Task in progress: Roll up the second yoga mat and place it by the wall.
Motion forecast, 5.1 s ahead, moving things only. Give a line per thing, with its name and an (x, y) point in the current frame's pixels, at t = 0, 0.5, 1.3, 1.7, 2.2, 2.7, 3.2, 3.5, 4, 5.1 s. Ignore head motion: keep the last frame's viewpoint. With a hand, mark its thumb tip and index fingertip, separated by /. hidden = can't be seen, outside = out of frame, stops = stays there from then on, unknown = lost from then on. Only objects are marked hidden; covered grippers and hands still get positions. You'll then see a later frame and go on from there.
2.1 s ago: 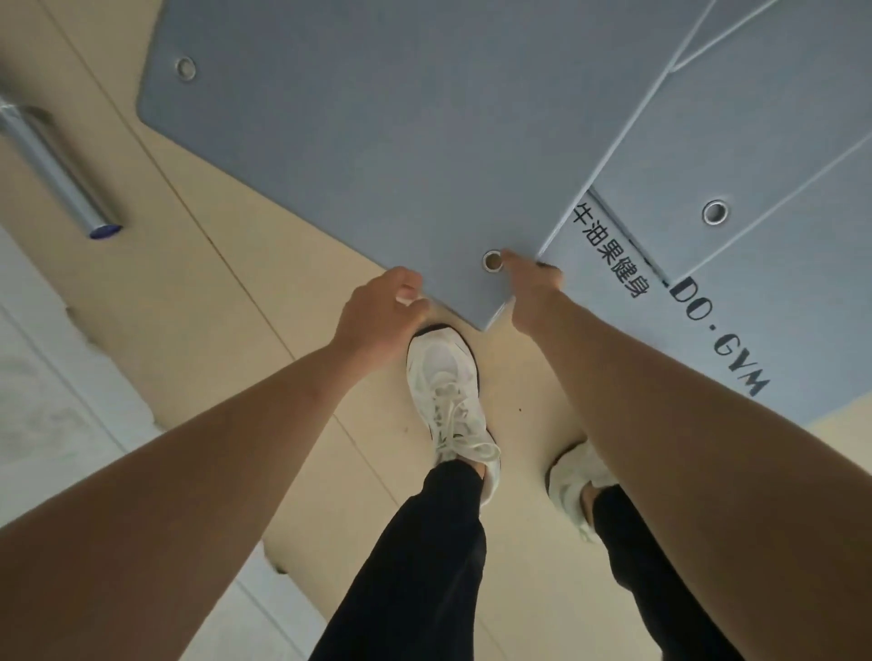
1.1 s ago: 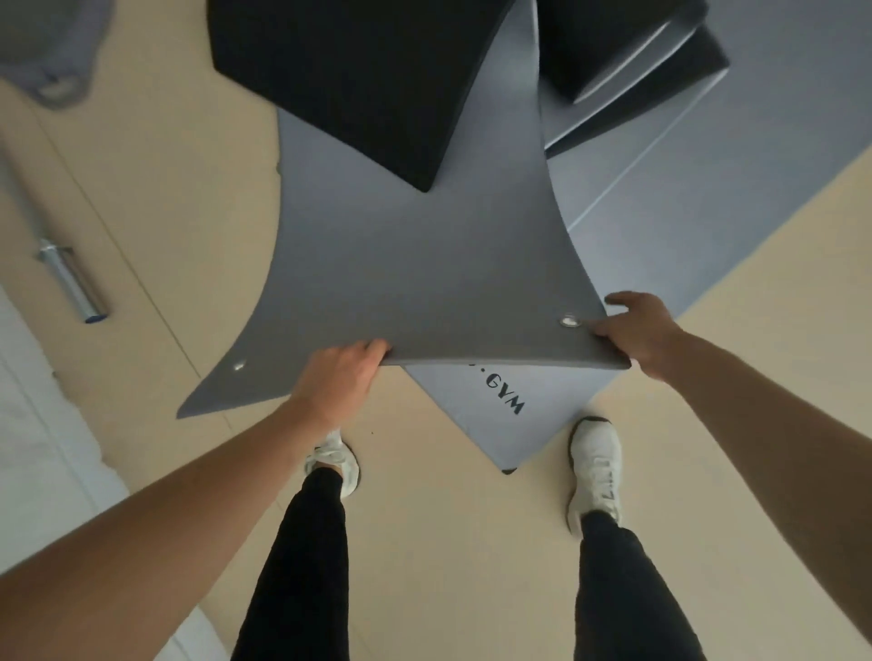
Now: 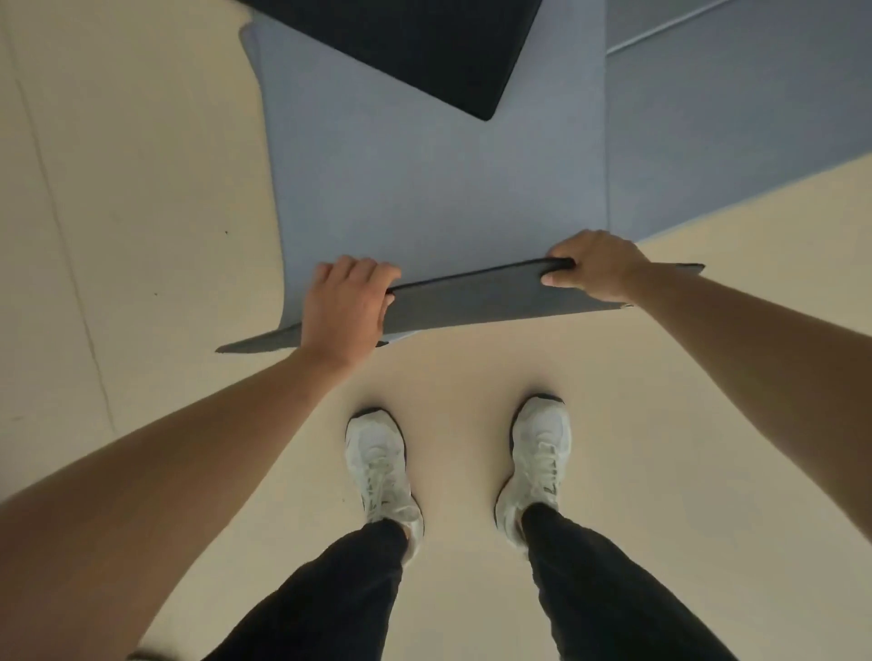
gray and black yoga mat: (436, 184) (444, 193) (449, 218) (448, 214) (439, 203) (435, 189) (439, 167) (439, 147) (436, 136) (434, 171)
left hand: (378, 296)/(384, 280) (452, 295)/(433, 205) (440, 330)/(436, 290) (445, 313)/(435, 267) (439, 312)/(441, 241) (439, 285)/(446, 216) (440, 262)/(444, 205) (427, 256)/(444, 180) (420, 230)/(437, 170) (415, 284)/(438, 195)
right hand: (543, 273)/(553, 271) (524, 207)/(527, 201) (488, 339)/(481, 286) (483, 307)/(496, 278) (477, 279)/(489, 242) (514, 293)/(500, 236) (509, 244)/(497, 196) (510, 219)/(509, 162) (521, 225)/(492, 172) (499, 278)/(493, 202)

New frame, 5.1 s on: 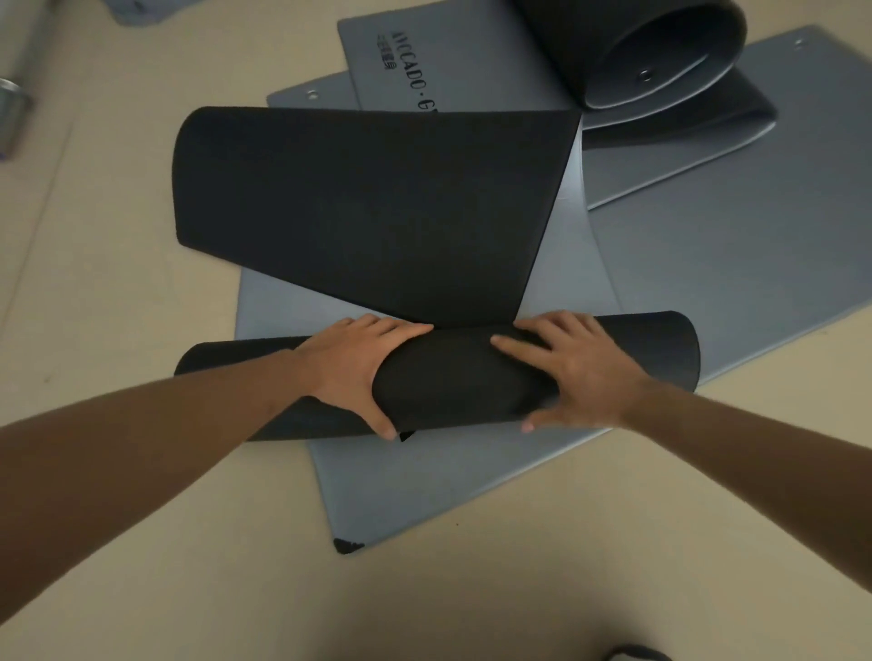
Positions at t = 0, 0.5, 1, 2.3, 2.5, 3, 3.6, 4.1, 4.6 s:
gray and black yoga mat: (422, 293) (424, 287) (420, 375) (441, 331) (439, 318) (433, 310) (423, 277) (421, 256) (417, 329)
left hand: (399, 439)/(431, 325) (408, 414)/(425, 309) (406, 521)/(451, 417) (403, 482)/(447, 374) (404, 465)/(442, 363) (402, 410)/(416, 340) (414, 425)/(427, 329) (393, 373)/(426, 264) (395, 449)/(424, 348)
right hand: (523, 428)/(500, 327) (533, 399)/(487, 306) (531, 471)/(507, 408) (543, 265)/(491, 235) (541, 187)/(525, 137) (451, 384)/(439, 329) (470, 335)/(462, 288) (498, 375)/(480, 269) (518, 426)/(468, 341)

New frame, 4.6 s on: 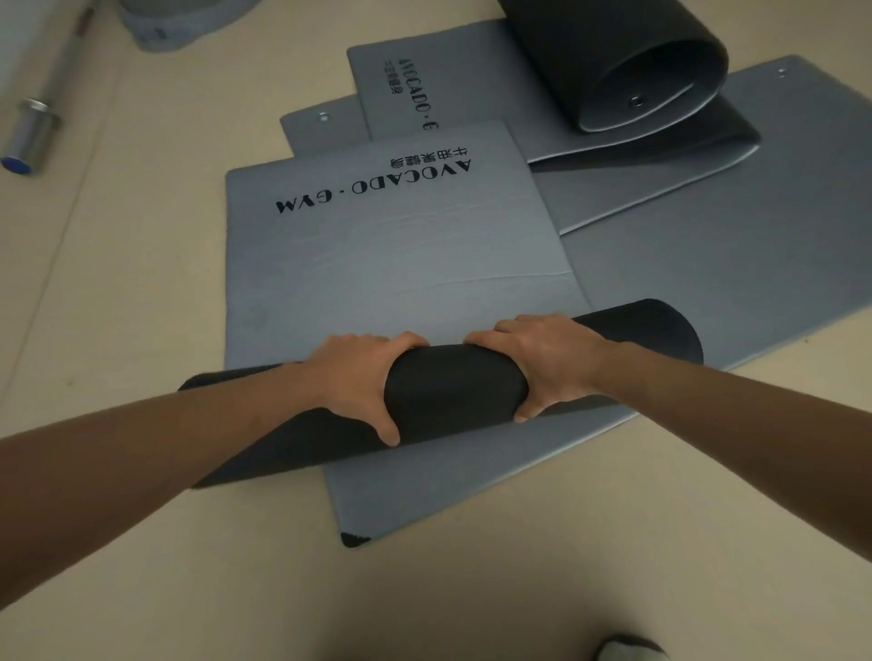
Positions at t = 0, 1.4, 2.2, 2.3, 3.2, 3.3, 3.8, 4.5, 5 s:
gray and black yoga mat: (422, 334) (390, 290) (389, 327) (390, 365) (366, 370) (363, 356) (342, 322) (340, 298) (327, 297)
left hand: (401, 445)/(429, 352) (394, 397)/(395, 292) (353, 415)/(378, 308) (341, 454)/(375, 341) (373, 462)/(386, 340) (371, 428)/(381, 313) (387, 384)/(391, 295) (389, 344)/(370, 245) (428, 364)/(451, 263)
right hand: (516, 425)/(470, 346) (458, 308)/(451, 253) (490, 388)/(453, 298) (492, 426)/(448, 331) (476, 341)/(481, 287) (485, 360)/(485, 290) (477, 322)/(483, 226) (520, 264)/(549, 220) (518, 305)/(566, 282)

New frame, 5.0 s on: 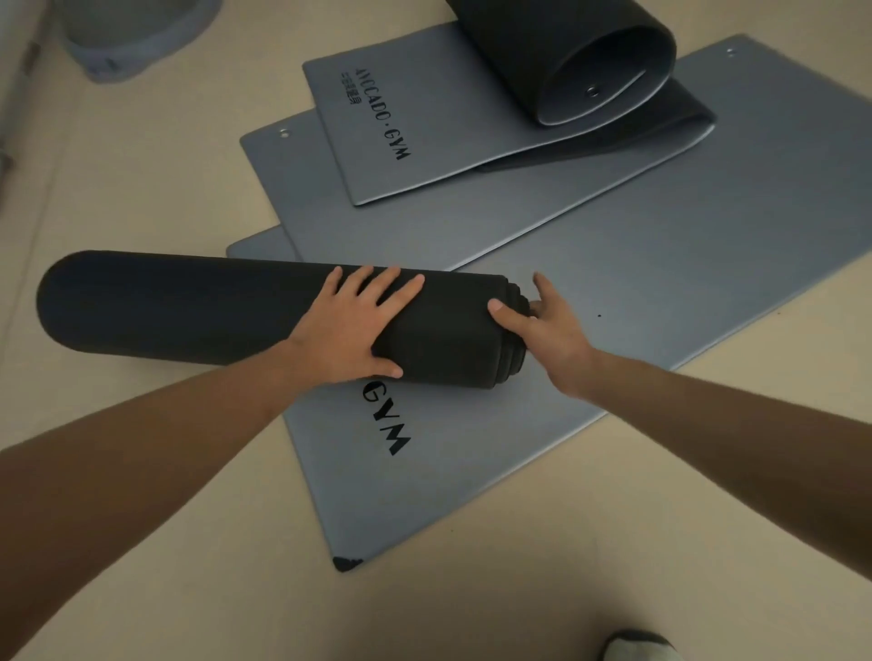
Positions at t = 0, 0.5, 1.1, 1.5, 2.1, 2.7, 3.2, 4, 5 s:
gray and black yoga mat: (293, 316) (305, 283) (273, 277) (227, 265) outside (19, 628) hidden hidden hidden
left hand: (404, 374)/(416, 270) (400, 267)/(391, 237) (451, 392)/(333, 283) (304, 364)/(132, 254) unknown
right hand: (487, 305)/(535, 278) (483, 275)/(494, 274) (397, 264)/(434, 310) (107, 228)/(204, 235) unknown

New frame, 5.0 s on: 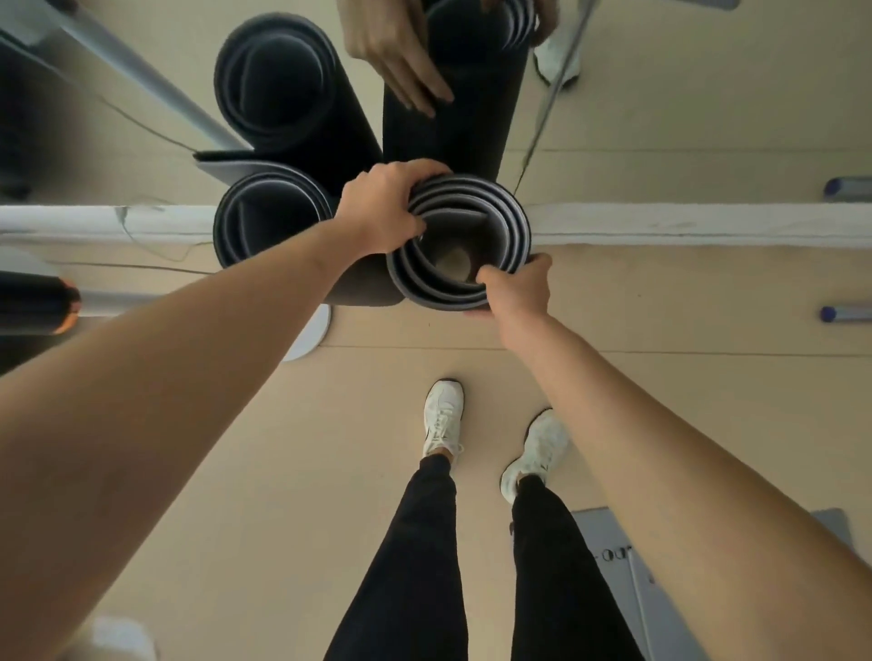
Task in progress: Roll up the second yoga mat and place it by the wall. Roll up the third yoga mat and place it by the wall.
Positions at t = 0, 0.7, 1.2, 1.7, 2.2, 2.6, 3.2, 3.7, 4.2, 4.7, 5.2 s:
gray and black yoga mat: (458, 243) (453, 240) (453, 239) (447, 234) (427, 232) (419, 241) (419, 241) (419, 241) hidden hidden hidden
left hand: (422, 218)/(447, 161) (407, 211)/(424, 159) (423, 262)/(368, 210) (405, 273)/(400, 246) (393, 258)/(358, 245) (411, 322)/(381, 297) (485, 532)/(489, 526) (570, 645)/(576, 647) (668, 622)/(674, 628) (715, 595)/(743, 597) (709, 587)/(714, 605)
right hand: (484, 276)/(511, 260) (468, 265)/(492, 251) (480, 239)/(497, 240) (474, 264)/(475, 236) (460, 254)/(472, 246) (479, 311)/(494, 296) (582, 582)/(585, 563) outside outside (652, 610)/(666, 613) (677, 654)/outside

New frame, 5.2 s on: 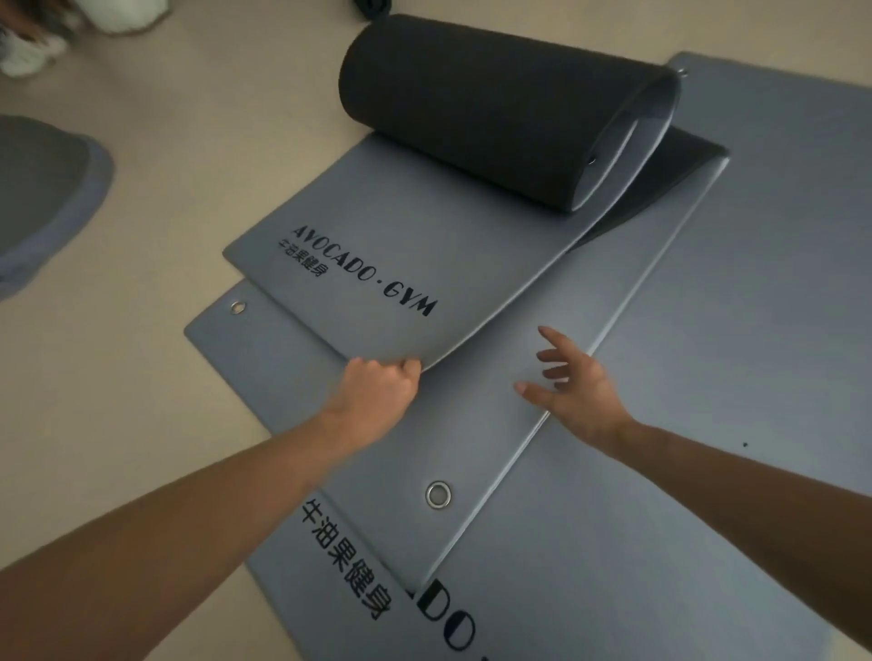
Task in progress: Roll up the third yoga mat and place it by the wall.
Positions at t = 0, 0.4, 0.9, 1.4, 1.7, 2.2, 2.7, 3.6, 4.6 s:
gray and black yoga mat: (470, 184) (470, 243) (474, 244) (485, 254) (495, 289) (489, 303) (496, 325) (492, 306) (491, 366)
left hand: (375, 406)/(386, 391) (543, 445)/(510, 449) (424, 444)/(461, 400) (411, 436)/(444, 408) (504, 476)/(513, 470) (467, 489)/(446, 497) (499, 451)/(476, 453) (488, 482)/(486, 401) (494, 539)/(455, 488)
right hand: (516, 386)/(538, 331) (562, 418)/(555, 416) (587, 436)/(579, 417) (669, 437)/(680, 413) (632, 485)/(616, 453) (627, 491)/(620, 468) (661, 482)/(658, 427) (594, 479)/(570, 407) (591, 547)/(560, 465)

